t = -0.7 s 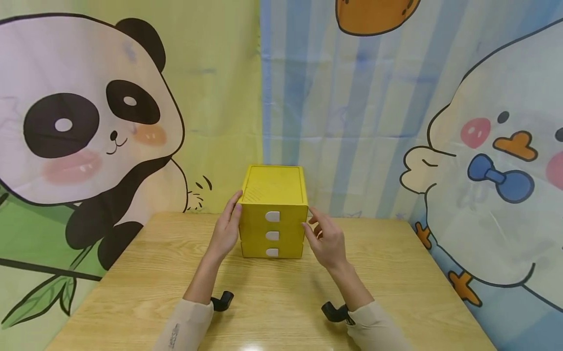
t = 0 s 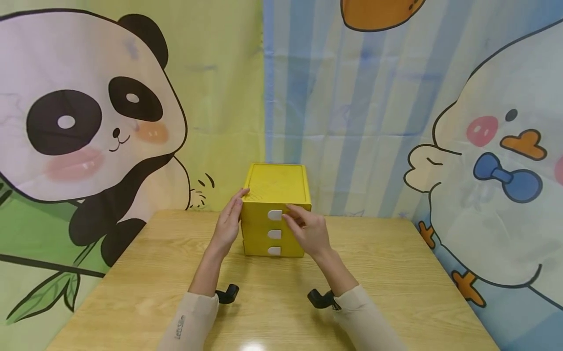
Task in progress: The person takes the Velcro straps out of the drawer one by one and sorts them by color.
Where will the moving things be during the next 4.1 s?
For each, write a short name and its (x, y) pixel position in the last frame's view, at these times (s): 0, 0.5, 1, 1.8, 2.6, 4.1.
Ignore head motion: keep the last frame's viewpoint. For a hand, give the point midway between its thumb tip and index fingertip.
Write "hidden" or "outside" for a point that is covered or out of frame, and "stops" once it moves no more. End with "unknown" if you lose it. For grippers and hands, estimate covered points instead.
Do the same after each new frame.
yellow top drawer with white handle: (275, 213) (275, 213) (276, 213) (275, 218) (275, 221) (274, 235)
right hand: (281, 213) (275, 214) (275, 216) (276, 225) (276, 227) (277, 250)

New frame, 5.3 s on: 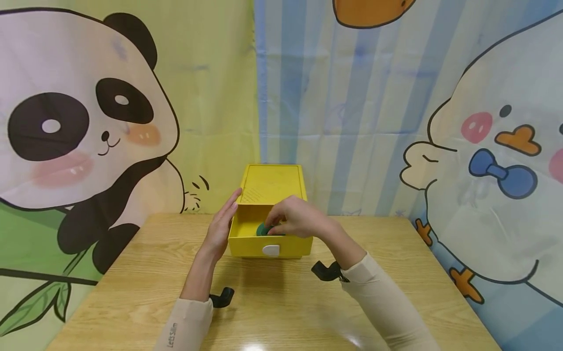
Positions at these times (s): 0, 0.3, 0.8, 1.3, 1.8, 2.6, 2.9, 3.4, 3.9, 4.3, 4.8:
small green Velcro roll: (267, 230) (268, 229) (268, 227) (272, 216) (285, 203) (316, 203) (324, 202) (324, 210) (324, 222) (323, 228) (321, 233)
right hand: (264, 234) (267, 237) (267, 236) (270, 226) (283, 211) (312, 209) (318, 206) (320, 215) (319, 226) (318, 233) (316, 237)

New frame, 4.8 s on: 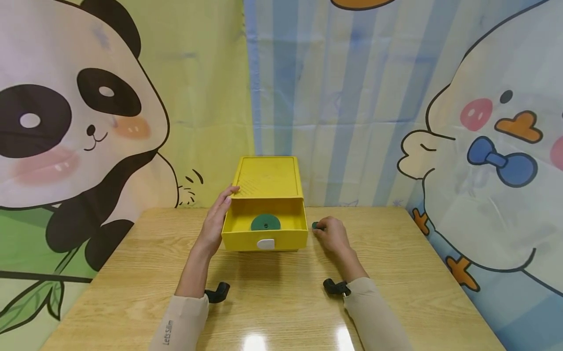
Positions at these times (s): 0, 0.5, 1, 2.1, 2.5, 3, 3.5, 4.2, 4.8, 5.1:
right hand: (313, 230) (313, 232) (314, 218) (303, 197) (286, 203) (268, 210) (258, 219) (263, 231) stops

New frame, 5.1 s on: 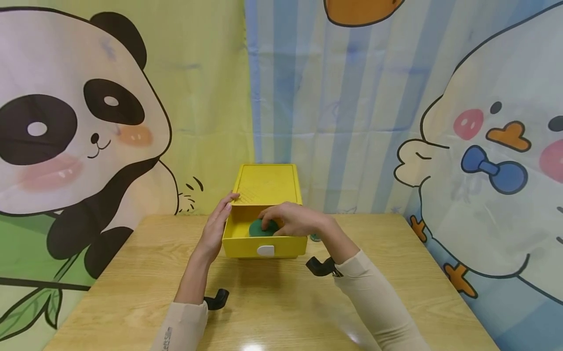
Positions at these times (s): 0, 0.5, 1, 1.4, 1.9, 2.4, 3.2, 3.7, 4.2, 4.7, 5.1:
large green Velcro roll: (263, 228) (265, 222) (266, 217) (271, 213) (285, 203) (298, 197) (318, 194) (321, 200) (326, 211) (331, 220) (332, 226)
right hand: (265, 236) (266, 232) (267, 227) (272, 224) (284, 215) (296, 207) (315, 201) (316, 206) (322, 214) (327, 223) (329, 229)

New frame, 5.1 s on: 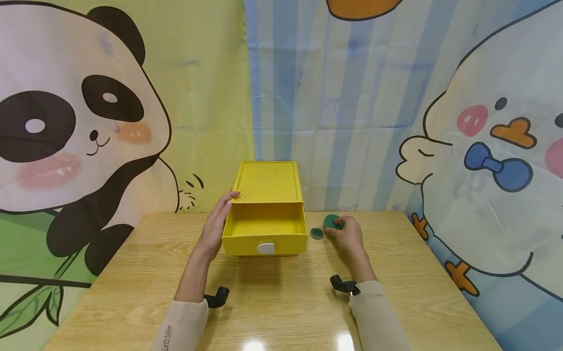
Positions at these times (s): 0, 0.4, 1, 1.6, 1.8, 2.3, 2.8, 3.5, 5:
right hand: (330, 227) (330, 229) (330, 232) (327, 213) (317, 204) (306, 200) (300, 203) (291, 220) (268, 250)

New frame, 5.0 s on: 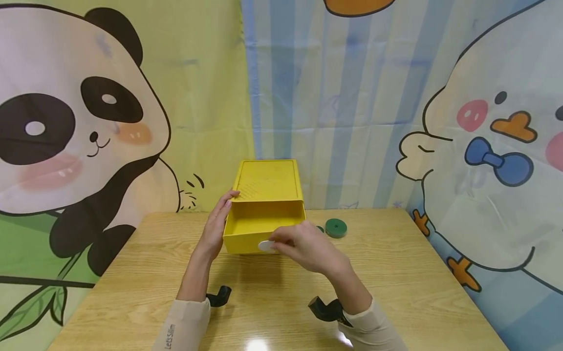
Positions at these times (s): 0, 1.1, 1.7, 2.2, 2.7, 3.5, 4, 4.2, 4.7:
yellow top drawer with white handle: (266, 234) (265, 221) (266, 216) (267, 214) stops
right hand: (268, 248) (265, 226) (266, 219) (265, 214) (266, 212) (269, 217) (269, 229) stops

